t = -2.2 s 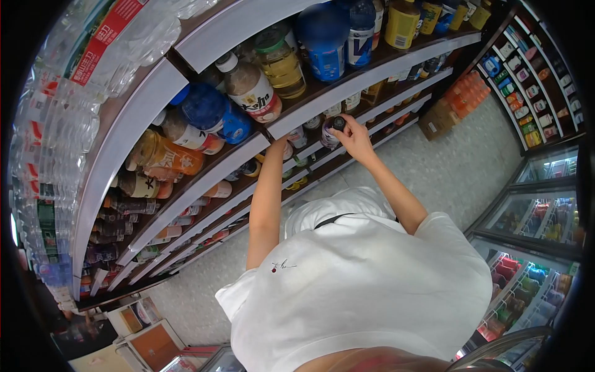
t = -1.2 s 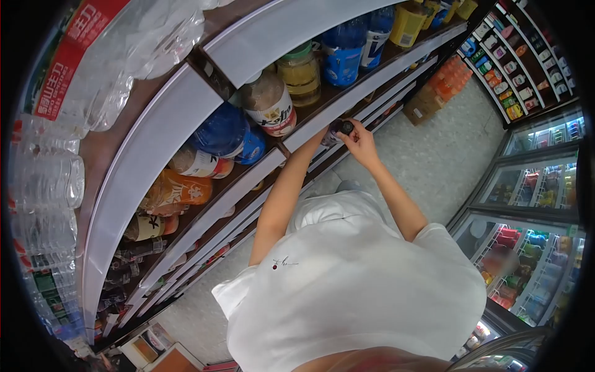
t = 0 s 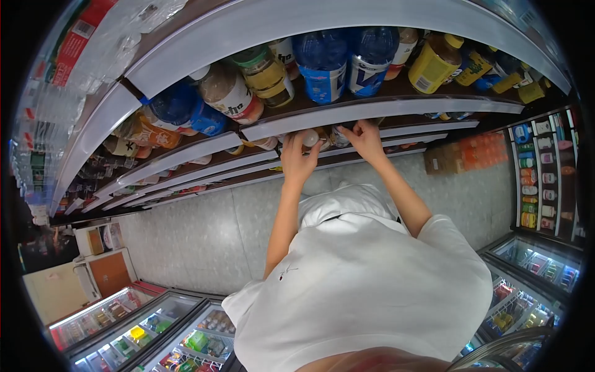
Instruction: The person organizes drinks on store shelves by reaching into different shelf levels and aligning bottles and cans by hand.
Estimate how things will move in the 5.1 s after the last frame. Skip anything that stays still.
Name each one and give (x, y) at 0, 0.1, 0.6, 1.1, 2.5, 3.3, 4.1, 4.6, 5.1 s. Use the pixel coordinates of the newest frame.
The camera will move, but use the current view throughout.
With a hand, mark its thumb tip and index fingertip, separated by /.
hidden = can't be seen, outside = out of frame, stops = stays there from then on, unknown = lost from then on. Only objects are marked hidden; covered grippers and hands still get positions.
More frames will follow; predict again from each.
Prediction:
black-capped bottle with purple and white label: (340, 138) (336, 135) (326, 126) stops
orange drink bottle with white cap: (315, 139) (305, 149) (220, 163) (193, 163) (160, 178) hidden hidden hidden hidden
left hand: (320, 143)/(308, 132) (309, 150)/(295, 140) (218, 164)/(205, 162) (199, 161)/(190, 164) (162, 171)/(155, 174) (181, 161)/(177, 157) (201, 170)/(203, 172) unknown
right hand: (341, 130)/(351, 128) (336, 128)/(347, 128) (325, 119)/(327, 112) (330, 116)/(332, 111) (333, 186)/(334, 187) (334, 201)/(334, 201) (340, 196)/(342, 197) (370, 221)/(371, 223) (381, 207)/(383, 208)

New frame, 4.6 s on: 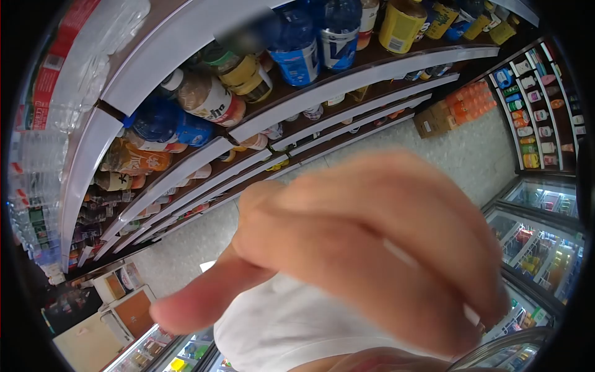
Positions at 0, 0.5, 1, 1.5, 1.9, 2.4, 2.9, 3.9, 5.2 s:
right hand: (378, 196)/(379, 198) (385, 180)/(387, 181) (398, 190)/(399, 190) (395, 186)/(392, 187) (390, 189)/(389, 188) (388, 189)/(387, 186) (393, 183)/(393, 180) stops

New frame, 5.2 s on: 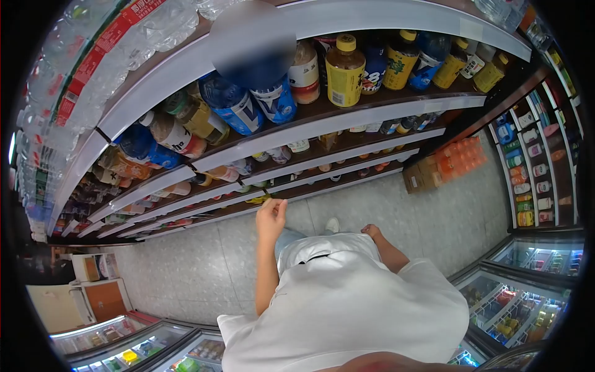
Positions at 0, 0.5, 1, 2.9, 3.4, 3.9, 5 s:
left hand: (286, 202)/(283, 205) (337, 265)/(342, 257) (349, 343)/(358, 340) (339, 165)/(333, 160) (342, 148)/(330, 141) (342, 143)/(330, 133) (334, 140)/(322, 132)
right hand: (359, 231)/(362, 230) (361, 234)/(363, 236) (360, 229)/(361, 230) (342, 128)/(345, 121) (340, 121)/(342, 115) (336, 128)/(336, 122) unknown

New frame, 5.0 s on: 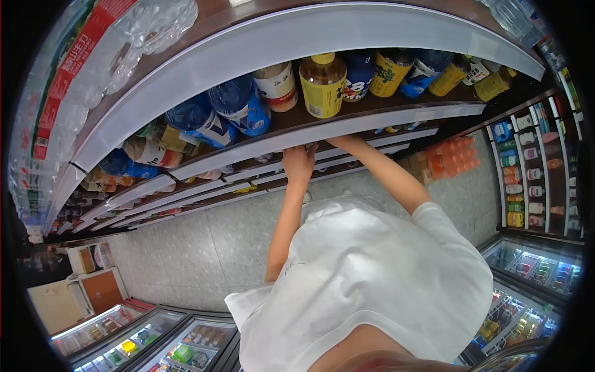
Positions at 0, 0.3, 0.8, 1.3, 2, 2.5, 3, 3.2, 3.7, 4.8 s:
dark drink bottle with black cap: hidden hidden hidden (327, 145) (334, 174) (329, 161) (306, 150) (310, 149) hidden (310, 144)
left hand: (315, 146)/(303, 136) (311, 151)/(302, 139) (307, 148)/(300, 134) (304, 146)/(298, 133) (322, 131)/(320, 126) (318, 131)/(315, 126) (311, 156)/(302, 148) (317, 155)/(305, 147) (356, 133)/(350, 122) (357, 162)/(343, 153)

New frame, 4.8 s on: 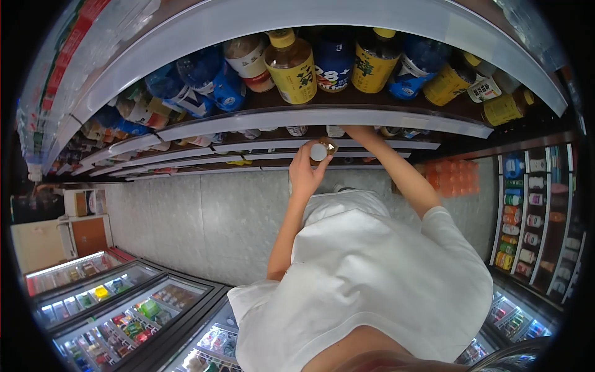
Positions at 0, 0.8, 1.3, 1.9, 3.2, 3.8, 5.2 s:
amber tea bottle with white cap: (323, 150) (360, 131) hidden hidden hidden hidden hidden
yellow and black bottle with white cap: hidden (395, 131) hidden hidden (413, 163) (367, 131) (371, 127)
left hand: (330, 156)/(317, 143) (364, 141)/(362, 122) (352, 117)/(355, 108) (390, 126)/(393, 117) (403, 122)/(403, 115) (367, 142)/(359, 130) (423, 138)/(419, 128)
right hand: (337, 117)/(339, 109) (373, 158)/(372, 156) (360, 177)/(360, 176) (405, 140)/(414, 132) (423, 168)/(430, 157) (381, 134)/(384, 122) (438, 124)/(444, 114)

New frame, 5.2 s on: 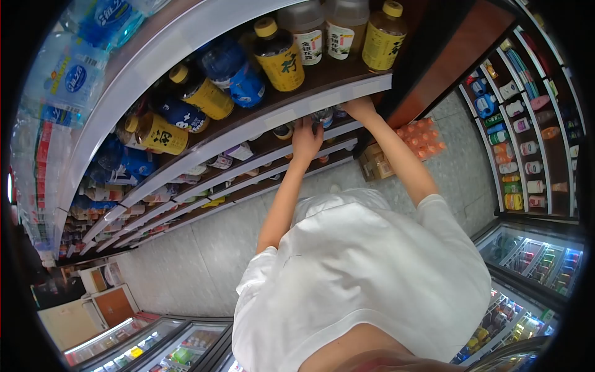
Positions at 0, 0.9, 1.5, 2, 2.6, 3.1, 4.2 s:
black-capped bottle with pale purple label: (341, 111) (353, 141) hidden hidden hidden hidden hidden
left hand: (320, 123)/(313, 116) (339, 110)/(332, 103) (271, 215)/(269, 215) (299, 263)/(296, 265) (278, 234)/(279, 234) (285, 252)/(286, 254) (256, 282)/(261, 284)
right hand: (337, 100)/(340, 87) (354, 140)/(357, 131) (321, 104)/(321, 97) (320, 103)/(318, 94) (324, 99)/(323, 91) (299, 128)/(298, 119) (237, 209)/(237, 203)

